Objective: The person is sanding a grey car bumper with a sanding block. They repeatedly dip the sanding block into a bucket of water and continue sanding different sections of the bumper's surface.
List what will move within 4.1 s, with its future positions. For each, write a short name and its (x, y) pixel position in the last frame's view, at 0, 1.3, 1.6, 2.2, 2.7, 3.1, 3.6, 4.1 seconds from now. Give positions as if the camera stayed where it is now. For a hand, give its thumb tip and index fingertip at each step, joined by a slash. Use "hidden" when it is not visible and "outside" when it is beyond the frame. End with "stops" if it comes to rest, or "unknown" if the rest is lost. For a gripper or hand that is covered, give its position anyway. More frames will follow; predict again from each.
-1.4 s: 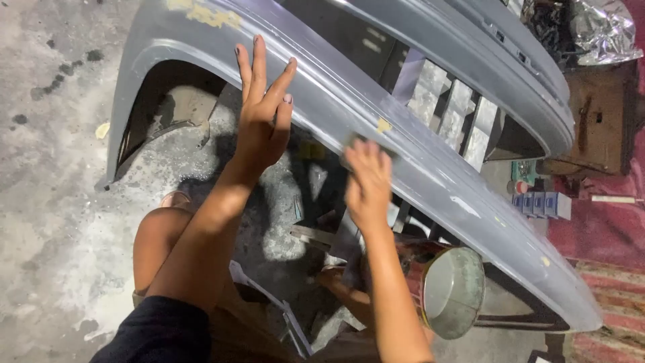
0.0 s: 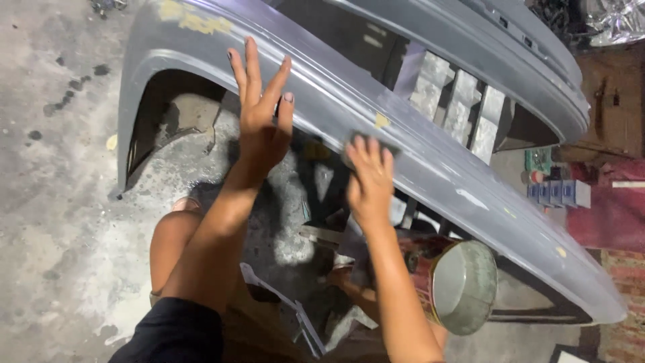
dark sanding block: (371, 153) (428, 178) (342, 128) (430, 234) (489, 287) (463, 274) (431, 278) (431, 285)
left hand: (285, 95)/(290, 59) (281, 95)/(288, 55) (280, 91)/(290, 53) (366, 145)/(332, 104) (394, 174)/(388, 128) (314, 101)/(269, 56) (377, 166)/(366, 121) (388, 157)/(371, 105)
right hand: (359, 174)/(350, 147) (417, 194)/(425, 174) (332, 153)/(333, 130) (438, 253)/(439, 229) (505, 302)/(491, 302) (474, 281)/(473, 269) (437, 284)/(423, 277) (438, 285)/(428, 293)

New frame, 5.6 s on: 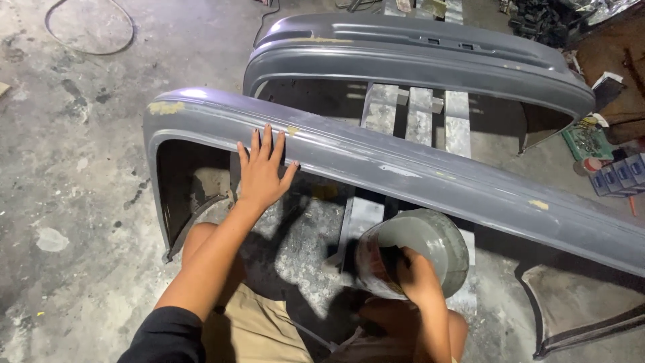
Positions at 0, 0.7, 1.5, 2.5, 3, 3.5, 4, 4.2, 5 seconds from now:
dark sanding block: (394, 261) (395, 259) (311, 166) (299, 146) (299, 150) (308, 151) (311, 153) (288, 144) (320, 158)
left hand: (296, 164)/(282, 132) (310, 167)/(303, 137) (278, 170)/(260, 137) (280, 157)/(262, 136) (279, 159)/(260, 138) (276, 156)/(258, 136) stops
right hand: (403, 260)/(395, 258) (403, 252)/(395, 260) (316, 174)/(307, 162) (301, 154)/(287, 139) (300, 157)/(287, 141) (307, 155)/(295, 142) (308, 155)/(298, 141) (288, 149)/(277, 136) (321, 160)/(309, 147)

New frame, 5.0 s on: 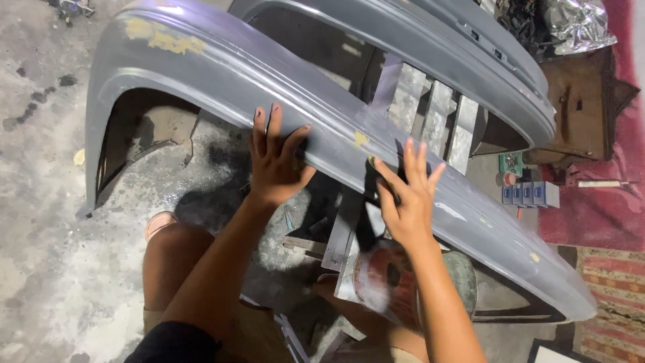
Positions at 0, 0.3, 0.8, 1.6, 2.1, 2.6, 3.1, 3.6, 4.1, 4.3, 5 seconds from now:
dark sanding block: (384, 179) (377, 183) (380, 182) (356, 166) (335, 157) (339, 158) (343, 157) (355, 166) (365, 177) (339, 157) (324, 149)
right hand: (381, 181)/(374, 162) (367, 207)/(375, 162) (386, 200)/(382, 190) (360, 173)/(361, 150) (330, 166)/(340, 135) (337, 160)/(341, 137) (347, 158)/(345, 139) (361, 164)/(356, 145) (379, 176)/(374, 157) (343, 163)/(341, 136) (324, 162)/(329, 130)

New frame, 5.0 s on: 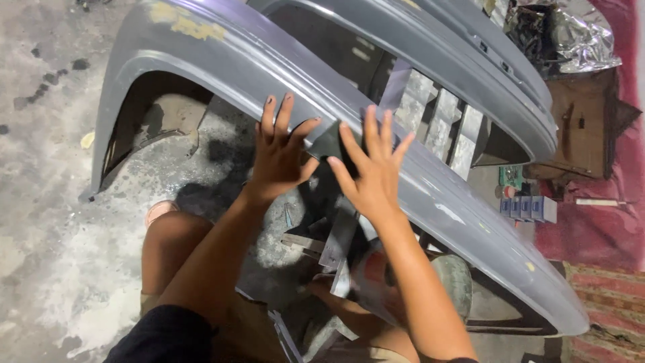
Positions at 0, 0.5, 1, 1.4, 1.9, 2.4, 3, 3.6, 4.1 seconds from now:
dark sanding block: (333, 144) (366, 174) (374, 175) (378, 178) (349, 157) (357, 160) (346, 151) (368, 166) (371, 172)
left hand: (314, 143)/(320, 120) (334, 159)/(352, 142) (348, 175)/(359, 164) (347, 169)/(348, 151) (327, 149)/(325, 125) stops
right hand: (331, 157)/(338, 125) (354, 207)/(379, 154) (370, 197)/(364, 169) (380, 208)/(377, 170) (350, 163)/(348, 140) (359, 181)/(357, 148) (345, 165)/(347, 134) (368, 182)/(369, 154) (376, 181)/(374, 161)

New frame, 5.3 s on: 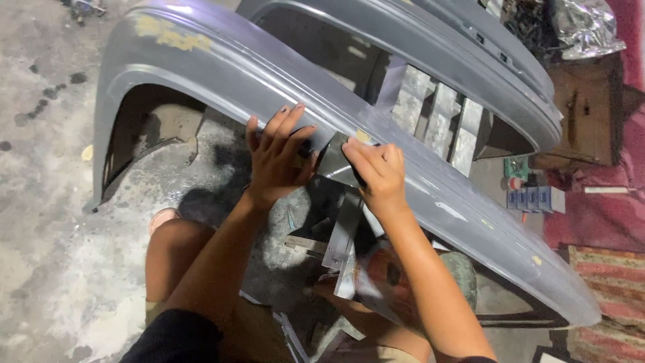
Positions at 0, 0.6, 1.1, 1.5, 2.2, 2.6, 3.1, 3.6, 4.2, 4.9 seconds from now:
dark sanding block: (341, 159) (352, 176) (460, 300) (431, 288) (457, 300) (511, 280) (398, 163) (413, 172) (419, 170) (414, 164)
left hand: (318, 154)/(315, 129) (306, 152)/(316, 125) (368, 179)/(371, 151) (351, 160)/(351, 143) (358, 157)/(355, 133) (333, 140)/(333, 124) (321, 138)/(312, 105) (317, 134)/(310, 102) stops
right hand: (347, 168)/(345, 147) (358, 183)/(349, 160) (459, 303)/(471, 298) (431, 295)/(430, 288) (457, 300)/(463, 294) (507, 272)/(516, 281) (385, 180)/(388, 149) (401, 190)/(405, 162) (403, 178)/(405, 151) (396, 178)/(405, 150)

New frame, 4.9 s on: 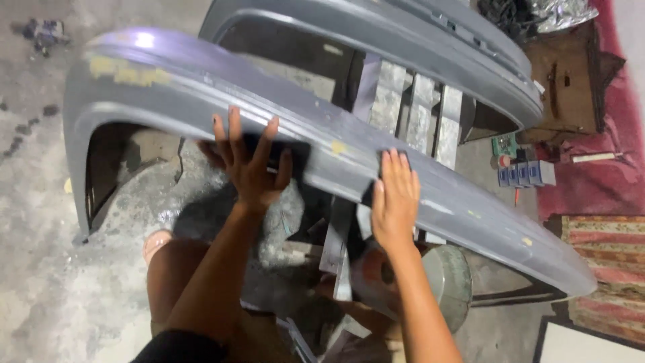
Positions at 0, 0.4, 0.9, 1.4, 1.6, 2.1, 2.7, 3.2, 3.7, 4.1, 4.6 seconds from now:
dark sanding block: (394, 167) (364, 151) (304, 125) (343, 144) (317, 134) (307, 128) (316, 131) (349, 158) (390, 189) (341, 152) (321, 140)
right hand: (379, 183)/(384, 155) (348, 163)/(347, 137) (289, 145)/(291, 111) (322, 160)/(329, 132) (302, 157)/(305, 126) (286, 148)/(293, 115) (297, 152)/(303, 120) (327, 171)/(337, 145) (373, 202)/(380, 179) (329, 174)/(321, 151) (315, 159)/(301, 136)

